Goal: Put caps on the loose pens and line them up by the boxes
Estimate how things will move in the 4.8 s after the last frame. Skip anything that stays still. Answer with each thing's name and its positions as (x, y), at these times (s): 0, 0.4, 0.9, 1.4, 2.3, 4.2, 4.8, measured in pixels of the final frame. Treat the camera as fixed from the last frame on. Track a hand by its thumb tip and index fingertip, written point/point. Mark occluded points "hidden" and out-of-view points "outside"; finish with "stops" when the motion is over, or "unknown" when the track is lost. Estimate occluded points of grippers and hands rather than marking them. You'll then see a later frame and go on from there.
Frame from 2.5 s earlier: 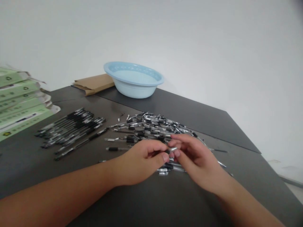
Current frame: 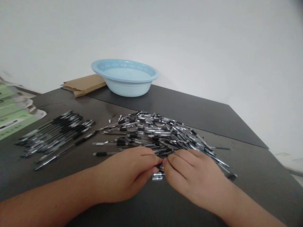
black gel pen: (159, 165) (158, 166) (150, 165) (148, 163) (155, 154) hidden (155, 162)
clear pen cap with black clip: hidden hidden hidden hidden (160, 96) (158, 95) (163, 154)
left hand: (155, 171)/(161, 173) (154, 169)/(156, 174) (158, 168)/(146, 170) (155, 163)/(147, 167) (152, 157)/(155, 159) unknown
right hand: (169, 170)/(166, 172) (164, 171)/(166, 180) (177, 126)/(175, 129) (168, 123)/(166, 124) (171, 160)/(167, 155) (161, 98)/(159, 98) (170, 172)/(165, 159)

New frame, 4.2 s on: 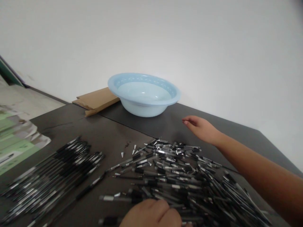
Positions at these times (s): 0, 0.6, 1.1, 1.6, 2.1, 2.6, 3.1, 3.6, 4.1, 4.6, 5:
clear pen cap with black clip: (184, 121) outside outside outside outside outside outside outside outside hidden hidden
right hand: (186, 123)/(182, 122) outside outside outside outside outside outside outside outside outside outside

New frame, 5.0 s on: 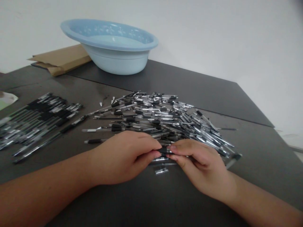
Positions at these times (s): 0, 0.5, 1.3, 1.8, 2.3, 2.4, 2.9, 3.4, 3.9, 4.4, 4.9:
black gel pen: (161, 150) (162, 148) (162, 150) (160, 149) (156, 140) (159, 146) (160, 160) (161, 159) (161, 159) (156, 149) (157, 147)
clear pen cap with black clip: (171, 151) (173, 150) (171, 151) (176, 151) hidden hidden hidden hidden hidden (175, 127) (181, 148)
left hand: (159, 155)/(161, 158) (159, 153)/(161, 154) (159, 154)/(159, 157) (158, 153)/(161, 152) (155, 145)/(152, 145) (157, 151)/(154, 150) (165, 175)/(152, 163) (167, 174)/(156, 161) (167, 172)/(157, 160) (159, 157)/(152, 154) (159, 151)/(158, 151)
right hand: (173, 159)/(170, 156) (172, 157)/(169, 149) (174, 157)/(170, 152) (171, 162)/(171, 146) (191, 137)/(186, 123) (187, 129)/(179, 115) (127, 98)/(124, 99) (116, 103)/(115, 103) (117, 105)/(117, 107) (177, 131)/(179, 122) (184, 150)/(183, 148)

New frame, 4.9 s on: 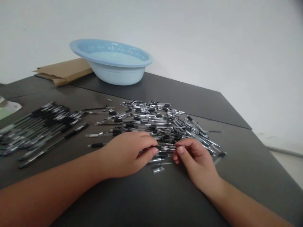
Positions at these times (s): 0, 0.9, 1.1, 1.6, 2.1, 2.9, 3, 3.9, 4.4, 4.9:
black gel pen: (154, 148) (152, 147) (152, 147) (157, 149) (156, 150) (158, 153) (158, 153) (167, 188) (172, 198) (83, 163)
clear pen cap with black clip: (174, 148) (175, 146) (175, 147) (172, 151) (173, 152) (174, 156) (174, 156) (186, 184) (186, 195) (102, 150)
left hand: (156, 150)/(155, 152) (154, 149)/(155, 153) (155, 150)/(155, 153) (156, 152)/(161, 150) (155, 154)/(158, 155) (158, 157)/(152, 161) (157, 156)/(152, 160) (167, 192)/(153, 209) (173, 204)/(163, 222) (89, 173)/(92, 163)
right hand: (177, 148)/(176, 147) (180, 145)/(179, 152) (179, 145)/(179, 153) (177, 147)/(177, 156) (176, 152)/(174, 152) (184, 159)/(176, 153) (184, 158)/(175, 153) (243, 202)/(200, 147) (204, 200)/(175, 179) outside/(180, 167)

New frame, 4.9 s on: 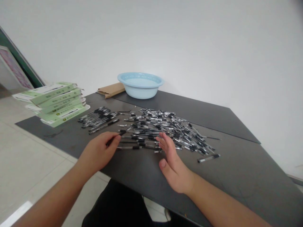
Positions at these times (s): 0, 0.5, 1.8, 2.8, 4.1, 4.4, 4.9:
black gel pen: (117, 134) (106, 120) hidden hidden hidden hidden hidden
heap of loose pens and caps: (163, 129) (163, 129) (163, 129) (164, 134) (165, 137) (161, 137) (160, 136)
left hand: (120, 138)/(120, 138) (105, 121)/(105, 119) (136, 107)/(135, 102) (160, 117)/(161, 113) (163, 122)/(165, 118) (160, 117)/(159, 117) (154, 117)/(157, 118)
right hand: (160, 164)/(165, 135) (153, 168)/(156, 141) (209, 122)/(212, 118) (170, 117)/(166, 114) (158, 111)/(153, 110) (164, 115)/(156, 111) (164, 115)/(158, 117)

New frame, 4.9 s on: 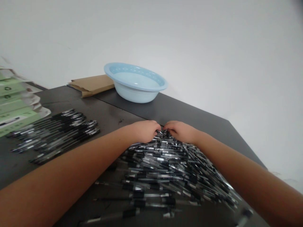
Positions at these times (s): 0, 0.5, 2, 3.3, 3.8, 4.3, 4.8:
heap of loose pens and caps: (166, 166) (165, 166) (185, 170) stops
left hand: (157, 134)/(160, 134) (160, 131)/(163, 133) (176, 146)/(170, 148) (210, 185)/(195, 176) (190, 185)/(185, 187) (194, 188)/(189, 189) (197, 211)/(191, 206)
right hand: (170, 131)/(161, 134) (168, 134)/(166, 135) (215, 186)/(213, 187) (214, 189)/(206, 181) (226, 184)/(219, 176) (230, 185)/(222, 178) (231, 185)/(223, 179)

